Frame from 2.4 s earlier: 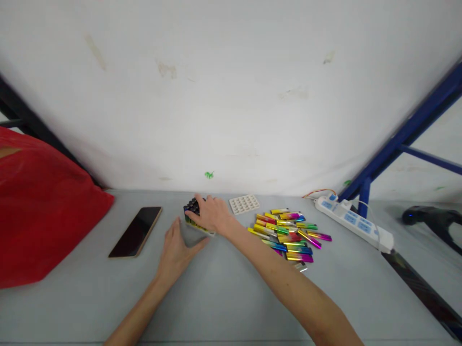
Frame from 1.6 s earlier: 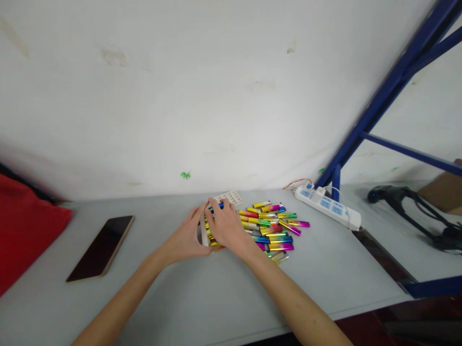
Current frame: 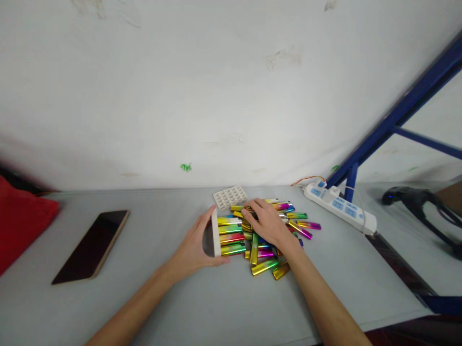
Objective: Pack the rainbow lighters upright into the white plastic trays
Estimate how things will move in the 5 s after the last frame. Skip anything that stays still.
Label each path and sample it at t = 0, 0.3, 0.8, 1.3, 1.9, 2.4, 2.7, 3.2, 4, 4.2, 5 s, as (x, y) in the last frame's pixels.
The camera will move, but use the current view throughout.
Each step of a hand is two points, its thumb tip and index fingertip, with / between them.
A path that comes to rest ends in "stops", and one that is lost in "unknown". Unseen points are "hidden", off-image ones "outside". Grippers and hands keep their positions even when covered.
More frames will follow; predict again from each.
white plastic tray: (216, 233) (217, 234) (216, 233) (214, 232) (213, 235) (212, 235) (204, 233) (188, 218) (182, 200) stops
white plastic tray: (230, 197) (230, 197) (230, 197) (230, 197) (230, 197) (230, 197) (230, 197) (230, 197) (233, 195) (227, 194) (199, 239)
bunch of rainbow lighters: (234, 235) (235, 235) (230, 235) (231, 236) (226, 237) (227, 240) (223, 238) (229, 239) (238, 238) (238, 238) hidden
left hand: (228, 259)/(216, 205) (229, 256)/(219, 208) (227, 259)/(214, 204) (227, 258)/(215, 205) (222, 256)/(218, 207) (225, 261)/(217, 208) (214, 256)/(211, 209) (200, 232)/(189, 196) (224, 205)/(223, 197) (222, 201)/(217, 195) (184, 254)/(189, 229)
right hand: (243, 209)/(242, 210) (242, 209)/(240, 205) (223, 226)/(220, 222) (240, 219)/(233, 219) (223, 232)/(220, 222) (215, 242)/(211, 225) (217, 240)/(213, 225) (216, 240)/(214, 238) (249, 206)/(246, 203) (253, 206)/(251, 202) (259, 207)/(258, 205)

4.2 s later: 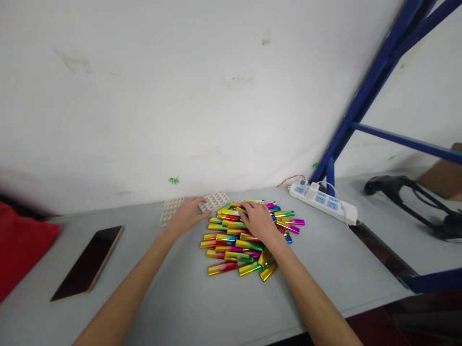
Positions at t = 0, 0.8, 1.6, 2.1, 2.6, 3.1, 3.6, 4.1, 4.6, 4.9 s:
white plastic tray: (214, 202) (186, 245) (205, 241) (211, 240) (210, 239) (211, 240) (209, 243) (210, 242) (206, 239) (210, 238)
gold metallic lighter: hidden (242, 207) (230, 208) (222, 220) (226, 220) (210, 223) (194, 233) (192, 227) stops
blue and gold lighter: hidden hidden hidden hidden hidden hidden hidden hidden (248, 213) (247, 203)
left hand: (211, 209)/(207, 203) (174, 262)/(181, 239) (199, 254)/(205, 233) (204, 255)/(203, 224) (200, 254)/(201, 232) (201, 256)/(201, 235) (202, 257)/(200, 239) (202, 257)/(197, 244) (197, 253)/(197, 236) (200, 254)/(198, 236)
right hand: (240, 211)/(238, 207) (244, 210)/(243, 208) (231, 200)/(232, 201) (221, 210)/(235, 228) (226, 216)/(237, 228) (212, 218)/(217, 228) (198, 235)/(200, 234) (202, 232)/(203, 224) (248, 215)/(249, 214) (246, 205)/(246, 203)

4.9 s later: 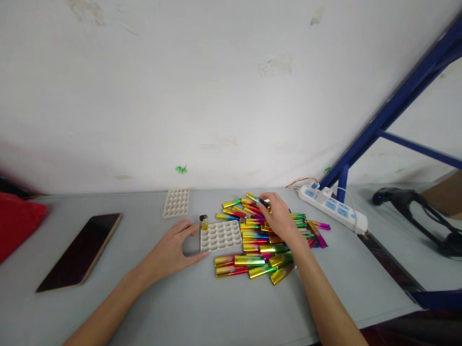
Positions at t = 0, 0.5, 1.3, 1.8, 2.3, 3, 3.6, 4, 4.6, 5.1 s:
blue and gold lighter: (258, 201) (241, 213) (235, 224) (220, 228) (207, 226) stops
red and gold lighter: hidden hidden hidden hidden (234, 212) (235, 211) (242, 211) (234, 222) (235, 221) (219, 229)
right hand: (257, 203)/(257, 201) (242, 200)/(239, 205) (225, 218)/(233, 233) (216, 219)/(223, 233) (205, 231)/(211, 229) (239, 213)/(235, 211) (238, 202)/(236, 205) (220, 213)/(232, 229) (222, 213)/(231, 227) (213, 225)/(216, 234)

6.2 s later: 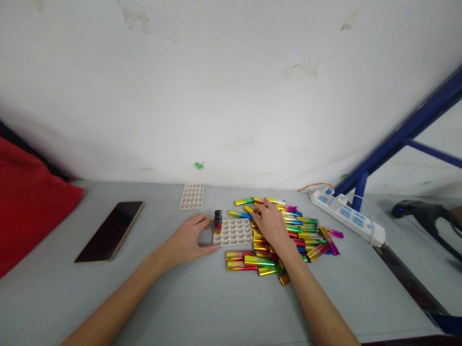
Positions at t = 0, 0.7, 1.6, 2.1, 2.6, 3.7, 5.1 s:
gold metallic lighter: (252, 211) (255, 210) (250, 223) (237, 225) (222, 234) (218, 230) (218, 230)
right hand: (252, 211)/(253, 212) (248, 204)/(250, 210) (238, 215)/(247, 234) (230, 221)/(232, 231) (216, 239)/(220, 235) (265, 207)/(261, 204) unknown

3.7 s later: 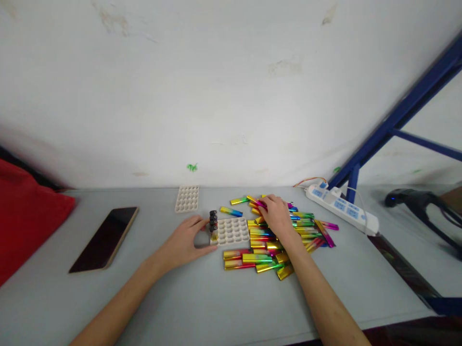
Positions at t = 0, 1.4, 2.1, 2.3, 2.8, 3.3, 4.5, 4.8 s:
magenta and gold lighter: (258, 203) hidden (226, 230) (220, 235) (215, 238) (210, 239) stops
green and gold lighter: hidden hidden hidden hidden hidden (259, 261) (242, 223) (245, 220)

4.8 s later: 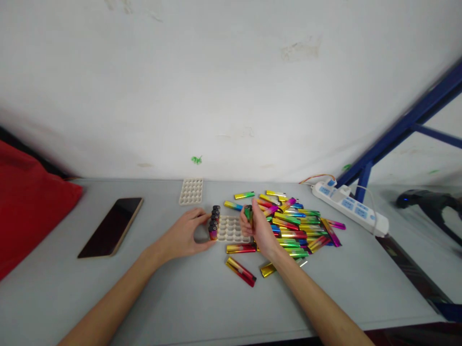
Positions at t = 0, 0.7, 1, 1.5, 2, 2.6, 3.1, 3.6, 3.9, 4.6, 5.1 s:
green and gold lighter: (249, 215) (248, 217) (246, 214) (231, 209) (224, 211) stops
red and gold lighter: (241, 248) (241, 248) (241, 248) (241, 248) (241, 248) (241, 248) (237, 250) (254, 208) (254, 209) (254, 220) (248, 218)
right hand: (246, 197)/(246, 222) (243, 199)/(247, 224) (245, 198)/(241, 221) (230, 209)/(230, 204) (225, 214)/(223, 210) (247, 242)/(246, 240) (249, 250)/(246, 247) (265, 197)/(261, 202) (251, 191)/(248, 198) (249, 200)/(254, 228) (250, 201)/(241, 225)

